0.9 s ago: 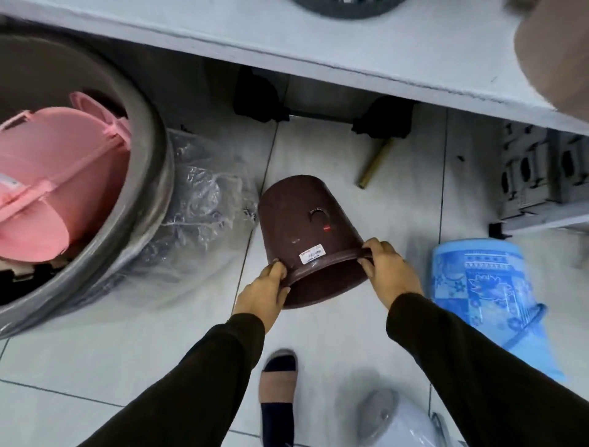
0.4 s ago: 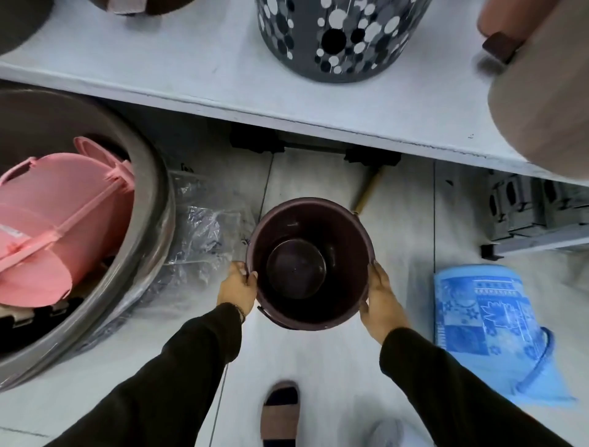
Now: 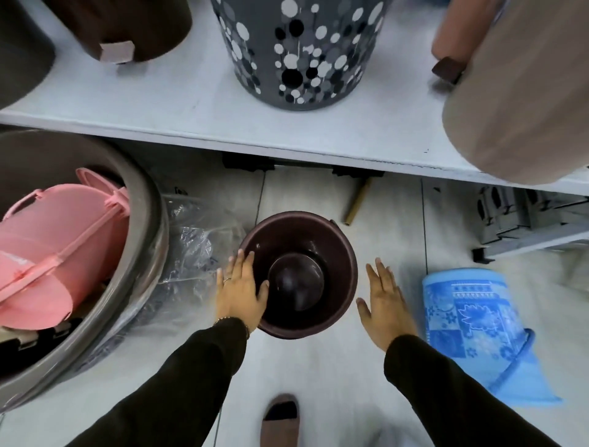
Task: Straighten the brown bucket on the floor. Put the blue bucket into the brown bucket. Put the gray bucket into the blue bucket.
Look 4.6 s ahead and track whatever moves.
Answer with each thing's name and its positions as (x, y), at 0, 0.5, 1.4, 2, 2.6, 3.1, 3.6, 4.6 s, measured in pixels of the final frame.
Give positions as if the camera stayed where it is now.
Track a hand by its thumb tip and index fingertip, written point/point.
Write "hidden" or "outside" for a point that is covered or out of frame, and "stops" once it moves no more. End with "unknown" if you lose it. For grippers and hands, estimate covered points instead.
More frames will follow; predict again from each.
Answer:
blue patterned bucket: (483, 336) (483, 336) (512, 308) (488, 288) (488, 288) (488, 288) (488, 288) (510, 312)
small gray bucket: outside outside outside outside outside outside (376, 417) (398, 428)
left hand: (265, 278)/(249, 249) (423, 382)/(426, 342) (492, 332)/(480, 325) (497, 348)/(454, 321) outside outside outside (492, 349)/(476, 342)
right hand: (360, 298)/(369, 263) (556, 414)/(552, 363) (581, 372)/outside outside outside outside outside/(448, 428) (581, 368)/(562, 347)

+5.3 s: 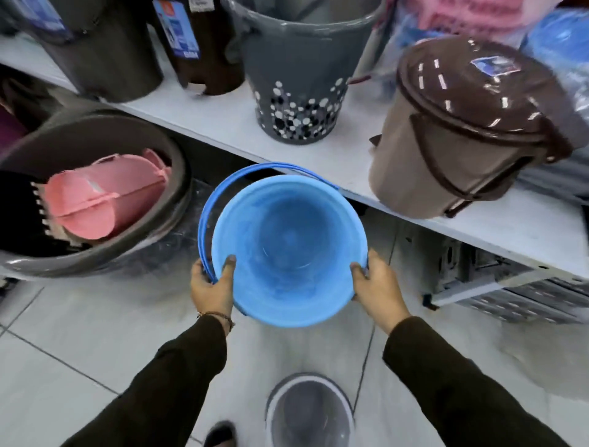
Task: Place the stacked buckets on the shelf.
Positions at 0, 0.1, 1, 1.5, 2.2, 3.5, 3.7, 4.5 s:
brown plastic bucket: (266, 261) (266, 261) (266, 261) (266, 261) (266, 261) (272, 325) (271, 333) (252, 301)
blue patterned bucket: (289, 249) (275, 245) (259, 265) (259, 265) (259, 265) (267, 272) (265, 276) (189, 42)
small gray bucket: (309, 415) (309, 415) (309, 415) (309, 415) (329, 299) (273, 278) (273, 284) (264, 132)
left hand: (234, 260)/(220, 257) (222, 256)/(208, 250) (229, 301)/(222, 271) (278, 441)/(263, 421) (276, 350)/(266, 322) (238, 283)/(223, 283) (235, 292)/(220, 291) outside
right hand: (351, 262)/(348, 255) (329, 252)/(332, 243) (298, 302)/(321, 296) outside (360, 371)/(367, 351) (291, 288)/(326, 290) (293, 300)/(319, 298) (402, 134)/(544, 127)

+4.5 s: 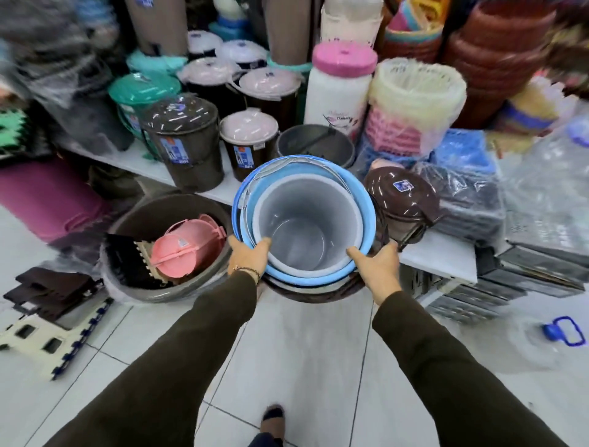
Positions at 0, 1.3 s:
brown plastic bucket: (313, 286) (309, 158)
blue patterned bucket: (306, 222) (316, 144)
small gray bucket: (306, 225) (318, 155)
left hand: (266, 238)/(242, 237) (294, 142)/(270, 146)
right hand: (348, 245)/(375, 240) (338, 153)/(358, 160)

